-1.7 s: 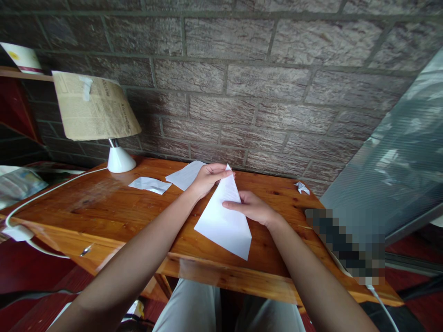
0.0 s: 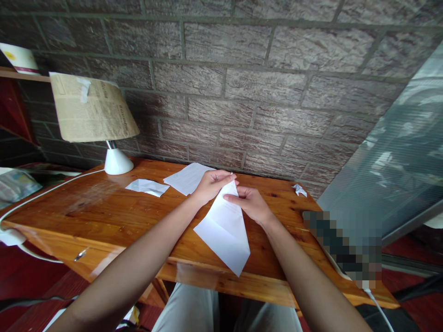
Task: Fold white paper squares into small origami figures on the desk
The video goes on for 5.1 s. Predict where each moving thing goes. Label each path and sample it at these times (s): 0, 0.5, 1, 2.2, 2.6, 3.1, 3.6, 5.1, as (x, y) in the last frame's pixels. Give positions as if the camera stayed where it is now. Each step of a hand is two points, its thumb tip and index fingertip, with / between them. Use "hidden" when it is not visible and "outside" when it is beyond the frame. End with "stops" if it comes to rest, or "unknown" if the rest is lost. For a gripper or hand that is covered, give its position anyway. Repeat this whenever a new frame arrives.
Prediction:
folded white paper with red stamp: (225, 229) (225, 228) (226, 230) (242, 202) (243, 201) (243, 201) (243, 200) (232, 188)
left hand: (235, 177)/(235, 178) (235, 175)/(235, 176) (234, 172)/(231, 179) (240, 188)/(240, 190) (239, 187)/(240, 190) (240, 191)/(240, 187) (240, 192)/(239, 188) (228, 176)/(227, 175)
right hand: (226, 197)/(223, 195) (226, 197)/(223, 196) (225, 200)/(223, 197) (246, 183)/(246, 181) (247, 182)/(246, 181) (247, 182)/(245, 181) (248, 181)/(247, 180) (242, 194)/(239, 202)

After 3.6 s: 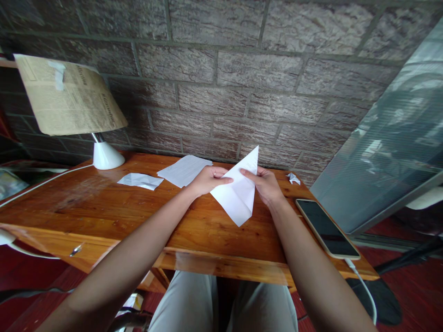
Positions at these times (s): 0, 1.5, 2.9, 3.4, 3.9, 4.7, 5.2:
folded white paper with red stamp: (238, 189) (227, 178) (220, 204) (226, 212) (226, 214) (225, 209) (223, 201)
left hand: (235, 181)/(234, 178) (222, 166)/(222, 165) (224, 163)/(226, 164) (231, 170)/(235, 172) (230, 170)/(230, 173) (227, 164)/(228, 168) (221, 159)/(222, 162)
right hand: (242, 170)/(241, 170) (236, 183)/(234, 191) (228, 186)/(226, 189) (229, 178)/(225, 177) (228, 179)/(228, 179) (227, 182)/(225, 180) (226, 185)/(227, 185)

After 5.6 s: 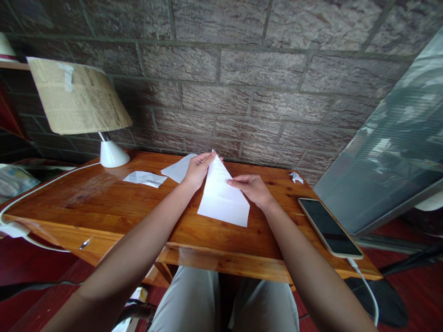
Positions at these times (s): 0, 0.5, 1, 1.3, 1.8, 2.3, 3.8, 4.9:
folded white paper with red stamp: (222, 196) (213, 189) (211, 192) (211, 192) (213, 194) (219, 186) (230, 212) (232, 212)
left hand: (216, 152)/(218, 156) (206, 145)/(205, 150) (209, 147)/(210, 151) (209, 147)/(210, 151) (213, 149)/(213, 153) (221, 160)/(222, 162) (238, 186)/(237, 189) (238, 191)/(238, 190)
right hand: (228, 182)/(228, 183) (228, 192)/(229, 192) (227, 197)/(226, 197) (226, 197)/(226, 197) (226, 194)/(226, 196) (231, 180)/(229, 182) (243, 167)/(242, 167) (245, 166)/(248, 166)

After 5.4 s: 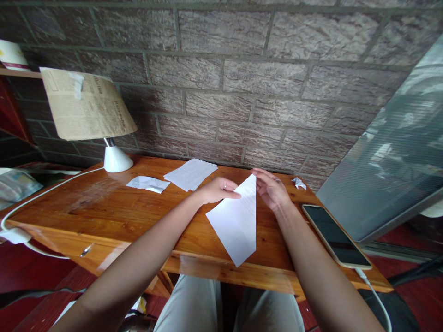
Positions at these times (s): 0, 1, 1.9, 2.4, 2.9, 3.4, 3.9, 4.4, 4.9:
folded white paper with red stamp: (236, 219) (234, 195) (222, 175) (223, 170) (235, 210) (229, 218) (222, 228) (220, 229) (225, 229)
left hand: (243, 198)/(243, 196) (232, 175)/(232, 172) (215, 160)/(213, 157) (225, 164)/(224, 165) (241, 197)/(241, 197) (240, 189)/(237, 193) (240, 184)/(238, 188) (241, 186)/(240, 187) (241, 189)/(240, 187)
right hand: (253, 172)/(254, 168) (240, 182)/(237, 182) (244, 181)/(243, 181) (225, 188)/(222, 186) (244, 180)/(241, 179) (247, 176)/(245, 175) (240, 180)/(240, 181) (243, 176)/(240, 180) (242, 176)/(239, 181)

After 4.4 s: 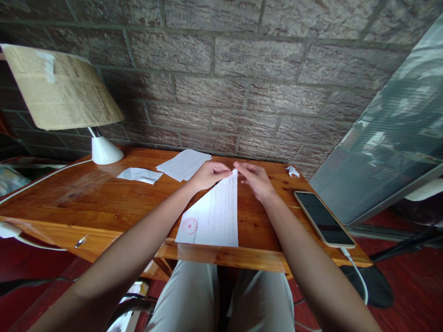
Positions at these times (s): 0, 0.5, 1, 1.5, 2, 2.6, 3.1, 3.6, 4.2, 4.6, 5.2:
folded white paper with red stamp: (213, 217) (218, 216) (224, 208) (239, 199) (251, 190) (252, 188) (241, 203) (242, 208) (234, 185) (239, 186) (231, 188)
left hand: (234, 174)/(233, 176) (234, 177)/(233, 176) (233, 174)/(233, 172) (235, 183)/(233, 183) (235, 189)/(233, 189) (234, 191)/(232, 191) (238, 180)/(237, 181) (238, 182)/(240, 181) (230, 171)/(230, 168) (230, 184)/(231, 179) (226, 161)/(227, 166)
right hand: (235, 164)/(234, 168) (235, 164)/(232, 170) (235, 165)/(234, 168) (249, 156)/(249, 159) (269, 151)/(270, 153) (271, 150)/(272, 153) (246, 160)/(246, 161) (238, 165)/(238, 164) (236, 169)/(237, 169) (241, 167)/(241, 166) (236, 175)/(235, 176)

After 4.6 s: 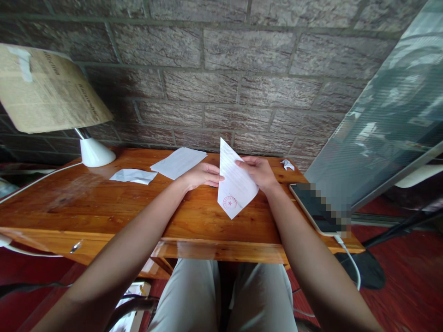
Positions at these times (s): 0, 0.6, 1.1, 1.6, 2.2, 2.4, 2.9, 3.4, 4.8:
folded white paper with red stamp: (235, 182) (226, 184) (234, 175) (231, 176) (230, 176) (230, 177) (229, 179) (227, 183) (231, 179)
left hand: (225, 180)/(227, 175) (220, 157)/(222, 162) (223, 182)/(226, 176) (224, 166)/(224, 172) (222, 159)/(222, 163) (221, 157)/(219, 159) (220, 157)/(217, 158) (225, 172)/(226, 162) (223, 169)/(223, 165)
right hand: (235, 162)/(236, 162) (230, 171)/(230, 171) (238, 161)/(238, 162) (238, 163)/(237, 164) (237, 163)/(236, 163) (236, 165)/(235, 163) (234, 166)/(234, 166) (232, 169)/(232, 169) (235, 165)/(235, 166)

